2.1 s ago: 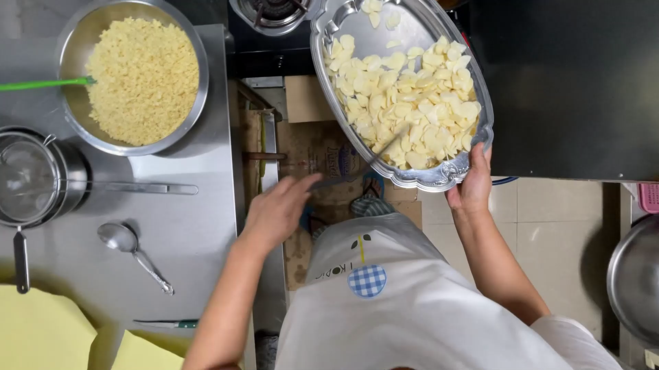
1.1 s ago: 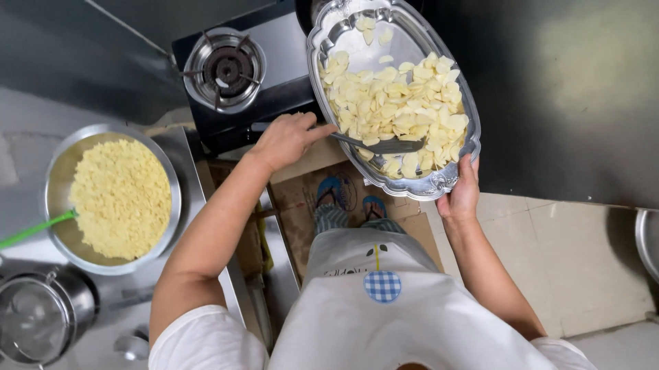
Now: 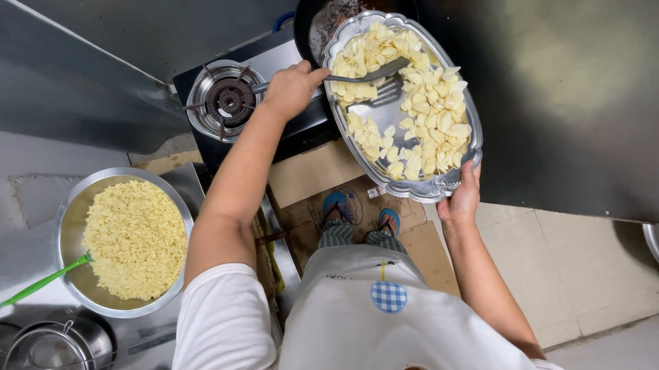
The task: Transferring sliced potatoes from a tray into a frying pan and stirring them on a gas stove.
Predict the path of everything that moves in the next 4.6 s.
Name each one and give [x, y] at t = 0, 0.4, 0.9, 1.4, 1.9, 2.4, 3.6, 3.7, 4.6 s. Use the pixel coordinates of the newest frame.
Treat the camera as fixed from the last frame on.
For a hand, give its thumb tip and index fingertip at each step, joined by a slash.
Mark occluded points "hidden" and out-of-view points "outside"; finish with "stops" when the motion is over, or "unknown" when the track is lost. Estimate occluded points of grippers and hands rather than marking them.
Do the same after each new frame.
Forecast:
oval silver serving tray: [403, 106] [406, 105] [408, 109] [415, 114] [415, 117] [407, 118] [403, 121] [403, 121] [414, 122]
gray slotted spatula: [340, 79] [333, 95] [332, 94] [331, 73] [330, 64] [357, 95] [375, 103] [367, 100] [345, 88]
pile of potato slices: [412, 98] [417, 96] [422, 99] [430, 102] [431, 110] [426, 115] [424, 123] [424, 123] [434, 133]
left hand: [312, 84]/[329, 70] [315, 96]/[321, 90] [314, 98]/[321, 92] [305, 82]/[318, 73] [302, 75]/[316, 64] [340, 106]/[345, 92] [348, 110]/[363, 100] [343, 107]/[357, 97] [326, 99]/[338, 90]
right hand: [471, 160]/[470, 145] [472, 156]/[479, 144] [468, 165]/[477, 156] [472, 172]/[475, 156] [470, 173]/[473, 158] [467, 171]/[476, 160] [467, 171]/[474, 160] [467, 171]/[474, 160] [476, 172]/[485, 162]

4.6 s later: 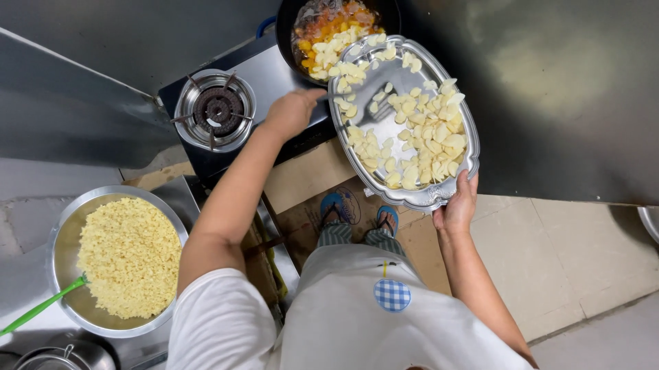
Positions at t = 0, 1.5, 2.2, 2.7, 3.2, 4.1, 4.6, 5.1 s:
oval silver serving tray: [403, 121] [411, 130] [410, 136] [397, 114] [394, 114] [396, 114] [401, 114] [394, 109]
gray slotted spatula: [332, 92] [299, 70] [337, 85] [391, 173] [375, 157] [324, 92] [306, 71] [388, 137]
pile of potato slices: [424, 132] [433, 142] [433, 146] [420, 125] [414, 122] [410, 91] [424, 97] [414, 89]
left hand: [313, 105]/[325, 94] [285, 99]/[285, 88] [317, 115]/[321, 100] [352, 179]/[364, 169] [333, 160]/[347, 153] [299, 100]/[309, 94] [285, 84]/[292, 73] [350, 142]/[364, 133]
right hand: [468, 168]/[477, 157] [476, 183]/[484, 172] [475, 187]/[481, 174] [464, 168]/[469, 155] [462, 168]/[467, 156] [463, 162]/[471, 151] [464, 162]/[466, 148] [460, 156]/[466, 144]

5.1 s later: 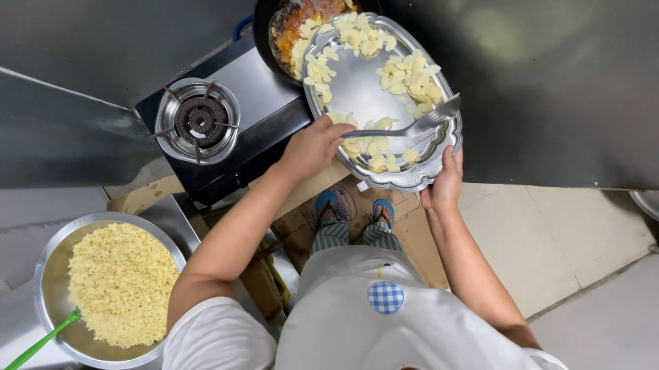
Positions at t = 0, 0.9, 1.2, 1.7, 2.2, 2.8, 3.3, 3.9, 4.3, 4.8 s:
oval silver serving tray: [382, 102] [379, 104] [378, 104] [378, 107] [383, 108] [393, 107] [396, 100] [388, 84] [390, 81] [392, 86]
gray slotted spatula: [379, 133] [354, 107] [360, 130] [323, 86] [291, 74] [305, 82] [310, 81] [338, 143] [314, 111] [296, 70]
pile of potato slices: [402, 80] [364, 57] [358, 53] [343, 54] [326, 61] [319, 53] [311, 48] [310, 49] [308, 48] [318, 43]
left hand: [341, 141]/[355, 130] [321, 123]/[331, 110] [325, 137]/[338, 130] [300, 97]/[307, 88] [276, 90]/[279, 80] [281, 95]/[289, 86] [285, 97]/[293, 83] [297, 148]/[308, 142] [276, 112]/[284, 108] [269, 78]/[277, 69]
right hand: [453, 145]/[458, 132] [450, 146]/[454, 132] [450, 145]/[455, 131] [448, 144]/[453, 132] [454, 146]/[461, 132] [470, 150]/[476, 137] [468, 140]/[477, 129] [455, 138]/[462, 128] [456, 139]/[464, 131] [457, 138]/[458, 121]

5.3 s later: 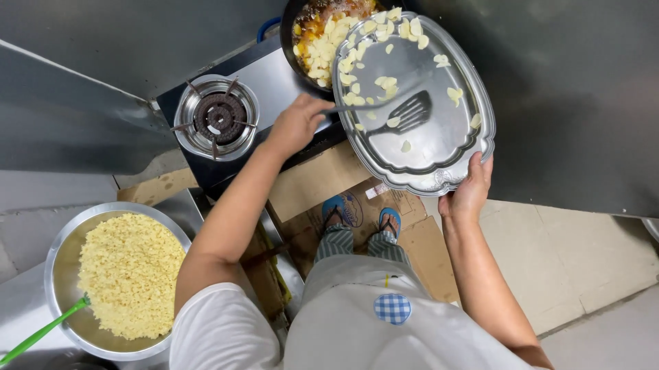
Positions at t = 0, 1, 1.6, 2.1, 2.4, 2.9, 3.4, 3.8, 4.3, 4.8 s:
oval silver serving tray: [413, 104] [400, 133] [389, 129] [394, 123] [396, 116] [389, 115] [396, 115] [389, 119] [393, 126] [397, 129]
gray slotted spatula: [357, 107] [323, 78] [318, 102] [333, 123] [361, 160] [390, 126] [383, 139] [386, 84] [333, 55] [350, 77]
pile of potato slices: [332, 49] [348, 46] [408, 55] [408, 55] [393, 53] [365, 49] [371, 51] [364, 48] [351, 37] [358, 43]
left hand: [324, 117]/[334, 107] [292, 100]/[297, 90] [288, 133]/[294, 117] [301, 155]/[308, 140] [325, 172]/[336, 159] [349, 146]/[362, 129] [346, 158]/[350, 139] [370, 104]/[358, 106] [313, 72]/[315, 63] [337, 97]/[332, 89]
right hand: [483, 150]/[490, 139] [463, 183]/[469, 171] [428, 171]/[435, 157] [430, 161]/[437, 145] [442, 153]/[448, 139] [446, 156]/[454, 142] [454, 159]/[456, 141] [450, 164]/[452, 145] [452, 167]/[454, 149] [458, 171]/[461, 153]

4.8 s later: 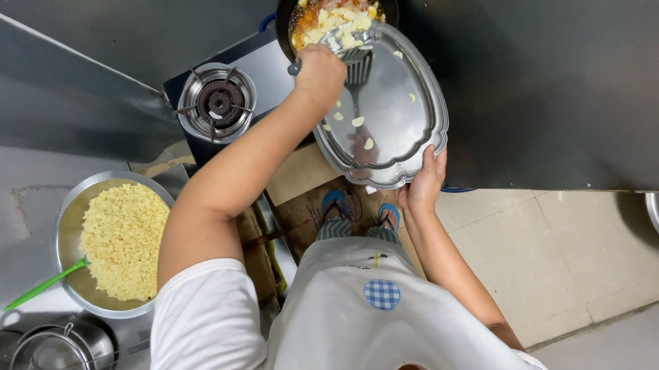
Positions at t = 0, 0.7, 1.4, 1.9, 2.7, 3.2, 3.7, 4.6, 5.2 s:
oval silver serving tray: [375, 105] [379, 113] [390, 107] [396, 106] [401, 104] [409, 98] stops
gray slotted spatula: [335, 58] [324, 56] [322, 75] [324, 74] [328, 77] [328, 86] [329, 119] [323, 79] [324, 72]
pile of potato slices: [342, 25] [317, 26] stops
left hand: [322, 77]/[318, 69] [299, 87]/[307, 59] [294, 93]/[304, 77] [296, 93]/[307, 76] [299, 95]/[310, 79] [294, 96]/[309, 87] [311, 123]/[313, 125] [298, 90]/[310, 80] [302, 90]/[309, 76]
right hand: [431, 145]/[438, 130] [437, 153]/[442, 139] [452, 150]/[463, 139] [458, 151]/[468, 139] [461, 150]/[473, 138] [469, 146]/[481, 135] [464, 145]/[478, 136] [464, 141]/[477, 131] [470, 145]/[483, 134]

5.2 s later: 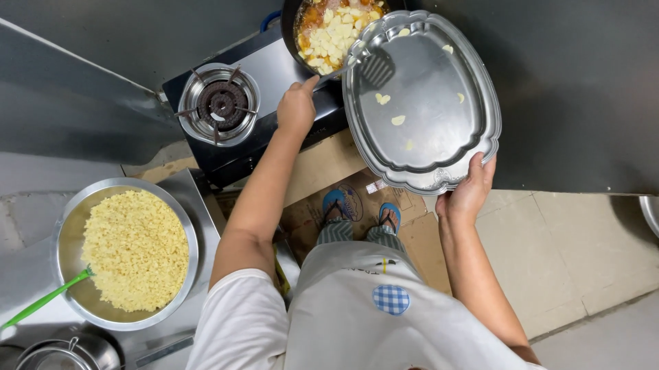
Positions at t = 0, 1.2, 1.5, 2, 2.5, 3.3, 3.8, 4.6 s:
oval silver serving tray: [421, 102] [430, 99] [430, 99] [430, 96] [430, 97] [344, 119] [336, 139] [302, 150]
gray slotted spatula: [332, 75] [331, 77] [325, 75] [322, 78] [319, 75] [253, 119] [237, 138] [202, 173]
left hand: [309, 94]/[316, 78] [308, 91]/[315, 79] [299, 92]/[307, 78] [293, 96]/[304, 82] [295, 99]/[301, 86] [305, 144]/[301, 137] [300, 168]/[298, 164] [271, 192]/[270, 185]
right hand: [485, 150]/[497, 138] [491, 150]/[507, 137] [492, 149]/[506, 137] [492, 147]/[505, 135] [492, 148]/[505, 136] [405, 122]/[413, 96] [277, 45]/[285, 16] [265, 88]/[257, 85]

